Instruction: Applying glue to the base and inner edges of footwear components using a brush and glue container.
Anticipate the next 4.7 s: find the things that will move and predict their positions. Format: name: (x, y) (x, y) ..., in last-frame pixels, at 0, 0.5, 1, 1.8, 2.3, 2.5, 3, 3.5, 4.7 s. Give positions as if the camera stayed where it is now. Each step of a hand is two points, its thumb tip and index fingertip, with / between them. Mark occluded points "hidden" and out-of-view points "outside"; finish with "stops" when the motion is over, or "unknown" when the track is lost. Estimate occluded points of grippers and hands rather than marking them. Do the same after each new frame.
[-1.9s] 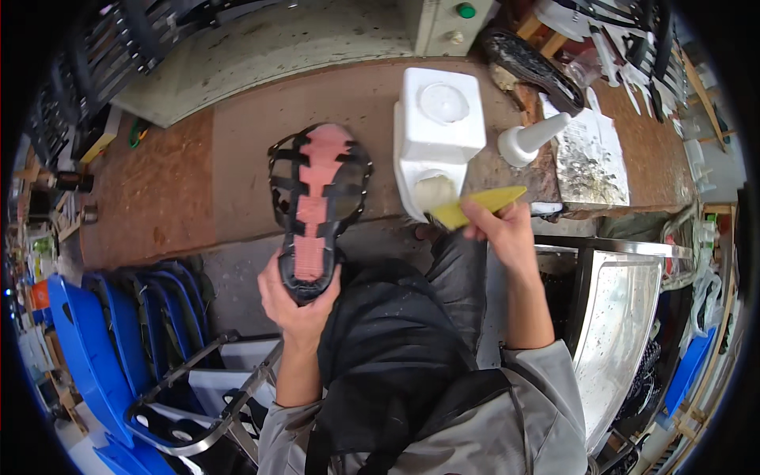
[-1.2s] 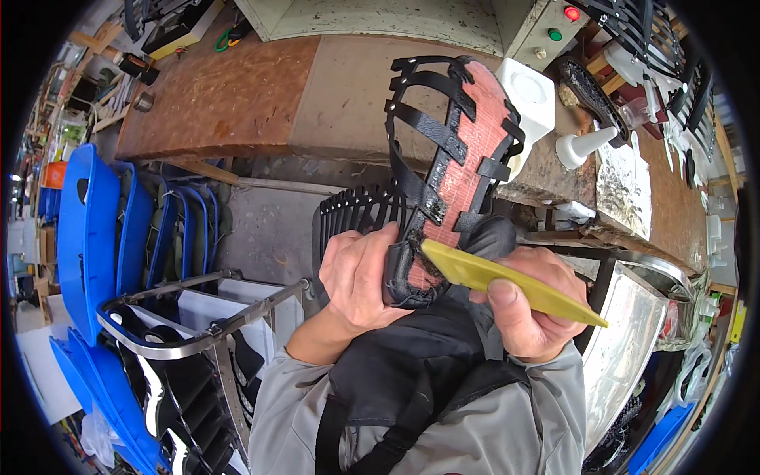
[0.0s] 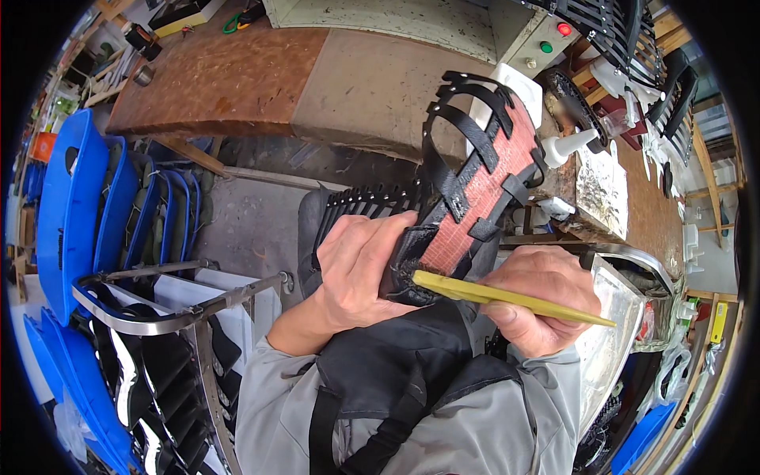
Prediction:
black strappy sandal with pink sole: (469, 196) (460, 257) (449, 282) (463, 276) (472, 212) (463, 196) (456, 208) (453, 252) (460, 221)
yellow glue brush: (508, 298) (519, 294) (533, 291) (570, 259) (529, 264) (523, 258) (504, 303) (524, 299) (566, 211)
left hand: (438, 284)/(401, 214) (429, 309)/(422, 237) (422, 331)/(433, 256) (430, 319)/(438, 252) (435, 298)/(422, 220) (427, 293)/(403, 218) (423, 295)/(397, 219) (418, 318)/(413, 242) (417, 277)/(408, 200)
right hand: (486, 306)/(494, 280) (501, 313)/(496, 287) (515, 309)/(502, 290) (569, 272)/(542, 269) (505, 282)/(507, 256) (501, 268)/(506, 245) (488, 315)/(490, 282) (533, 321)/(498, 283) (568, 184)/(551, 182)

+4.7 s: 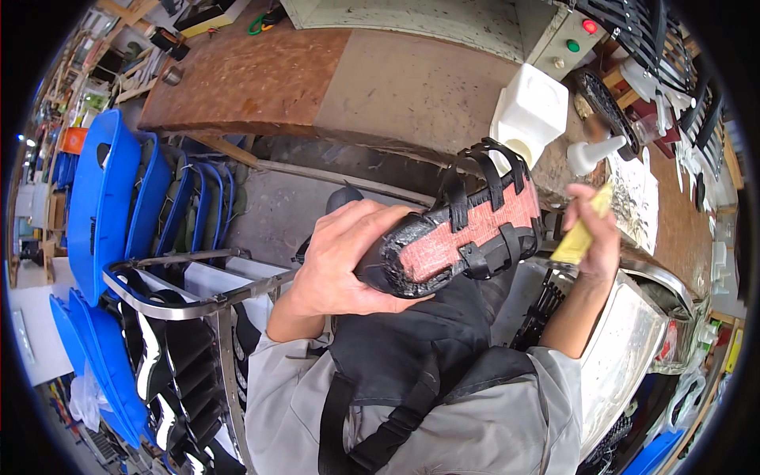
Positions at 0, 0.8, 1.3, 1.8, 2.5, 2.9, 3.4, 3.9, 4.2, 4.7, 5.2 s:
black strappy sandal with pink sole: (461, 235) (410, 156) (393, 236) (388, 235) (399, 178) (417, 149) (396, 165) (383, 166) (384, 168) (392, 192) (377, 239)
yellow glue brush: (584, 226) (513, 231) (571, 243) (502, 275) (588, 199) (511, 206) (501, 197) (532, 169) (533, 174) (542, 166) (527, 247)
left hand: (416, 287)/(408, 213) (355, 210)/(383, 189) (392, 268)/(402, 261) (408, 276)/(414, 249) (403, 212)/(407, 196) (368, 182)/(384, 171) (387, 185)/(408, 166) (397, 191)/(405, 186) (402, 192)/(410, 187) (422, 221)/(430, 213) (451, 255)/(458, 243)
right hand: (587, 196)/(570, 193) (519, 187)/(499, 182) (570, 228)/(555, 233) (488, 305)/(483, 283) (598, 178)/(581, 183) (515, 180)/(504, 189) (495, 175)/(483, 175) (525, 166)/(525, 162) (527, 172)/(526, 167) (547, 160)/(538, 159) (519, 283)/(511, 270)

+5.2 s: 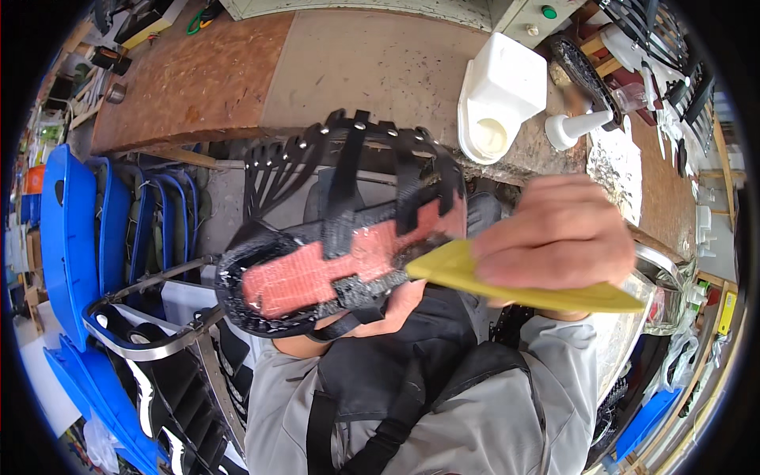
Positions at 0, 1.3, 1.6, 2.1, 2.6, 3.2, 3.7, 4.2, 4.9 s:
black strappy sandal with pink sole: (347, 252) (343, 197) (346, 202) (337, 238) (337, 226) (318, 217) (327, 186) (338, 201) (331, 221)
yellow glue brush: (522, 280) (491, 214) (497, 218) (545, 281) (528, 331) (583, 244) (511, 150) (525, 206) (537, 364)
left hand: (431, 262)/(438, 249) (372, 234)/(378, 222) (400, 257)/(410, 238) (373, 285)/(387, 256) (323, 273)/(341, 245) (297, 248)/(321, 221) (361, 218)/(319, 178) (362, 241)/(320, 196) (364, 253)/(326, 212)
right hand: (512, 322)/(503, 310) (481, 187)/(467, 205) (491, 191)/(480, 215) (513, 299)/(513, 264) (514, 330)/(514, 318) (582, 241)/(565, 232) (505, 148)/(503, 146) (520, 218)/(512, 197) (517, 375)/(515, 340)

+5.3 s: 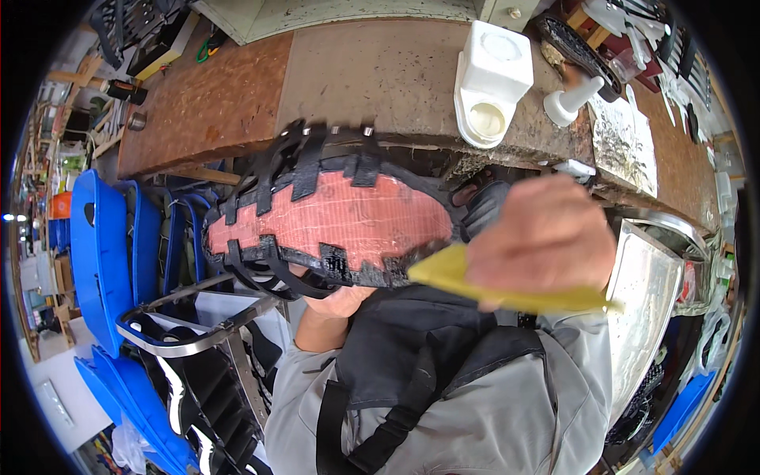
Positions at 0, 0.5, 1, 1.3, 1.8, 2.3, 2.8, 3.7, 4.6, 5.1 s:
black strappy sandal with pink sole: (330, 220) (335, 222) (332, 212) (333, 199) (375, 180) outside hidden hidden hidden hidden
yellow glue brush: (511, 285) (524, 263) (581, 193) (481, 214) (567, 238) (666, 117) hidden (684, 102) outside outside
left hand: (364, 253)/(335, 211) (384, 250)/(363, 209) (394, 262)/(377, 222) (397, 245)/(382, 214) (317, 272)/(274, 201) (321, 70)/outside unknown
right hand: (512, 296)/(494, 278) (493, 278)/(495, 262) (582, 189)/(561, 161) (467, 173)/(456, 193) (538, 163)/(514, 171) (648, 91)/(612, 84) unknown

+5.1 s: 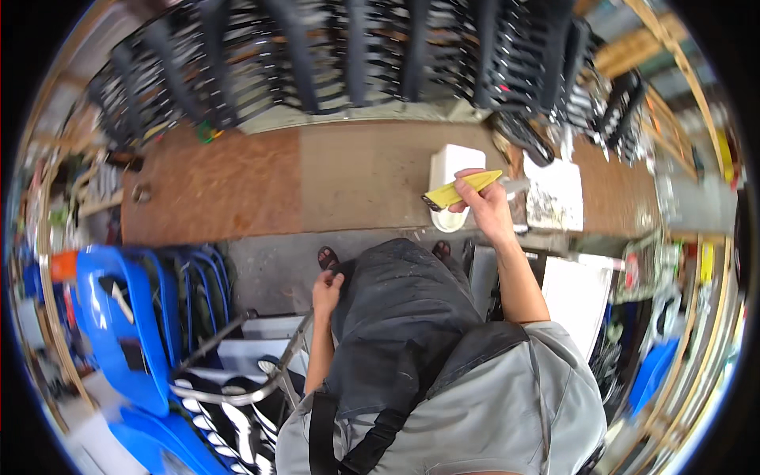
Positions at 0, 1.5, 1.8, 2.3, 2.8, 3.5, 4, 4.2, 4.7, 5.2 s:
yellow glue brush: (461, 190) hidden hidden hidden (472, 222) stops
stack of black studded sandal uppers: hidden hidden hidden (461, 375) (486, 456) (352, 269) (314, 193) (313, 159) (320, 141) (320, 141)
left hand: (338, 274)/(328, 271) (509, 267)/(514, 261) (502, 296)/(501, 293) (461, 373)/(456, 376) (460, 434)/(462, 434) (365, 349)/(369, 336) (335, 226)/(340, 216) (335, 157)/(340, 162) (259, 209)/(278, 191) (242, 233)/(243, 227)
right hand: (462, 185)/(458, 180) (478, 399)/(483, 405) (481, 373)/(486, 378) (452, 403)/(455, 397) outside (428, 292)/(421, 283) (372, 170)/(359, 169) (378, 109)/(365, 113) (380, 217)/(393, 196) (406, 267)/(404, 260)

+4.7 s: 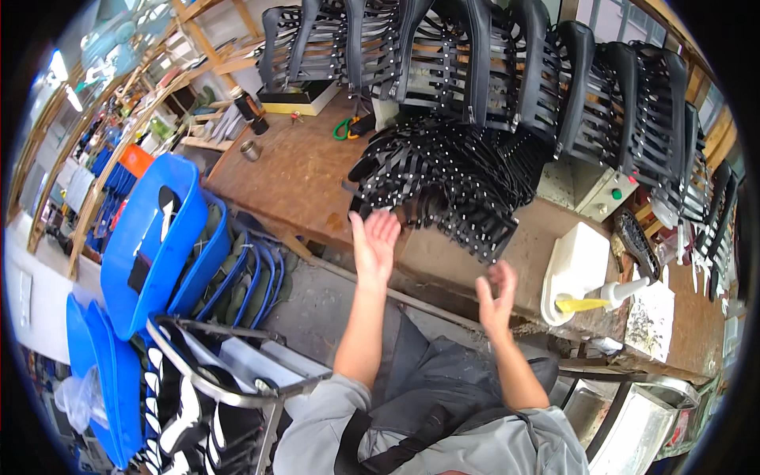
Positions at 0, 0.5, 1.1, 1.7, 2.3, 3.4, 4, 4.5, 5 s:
yellow glue brush: (579, 304) (579, 304) (579, 304) (599, 309) (581, 336) (545, 318) (557, 379) (561, 373) (547, 351)
black strappy sandal with pink sole: hidden hidden (389, 329) (444, 342) (478, 308) (486, 336) (490, 349) (486, 352) (468, 363)
left hand: (357, 215)/(383, 212) (326, 229)/(331, 224) (320, 344)/(331, 326) (432, 353)/(431, 361) (473, 328)/(476, 329) (490, 364)/(498, 356) (490, 387)/(496, 375) (488, 391)/(491, 380) (457, 389)/(452, 392)
right hand: (482, 281)/(502, 263) (487, 350)/(487, 342) (598, 309)/(602, 305) (591, 308)/(592, 303) (581, 329)/(578, 325) (540, 321)/(533, 316) (550, 390)/(545, 388) (552, 395)/(550, 380) (551, 348)/(547, 334)

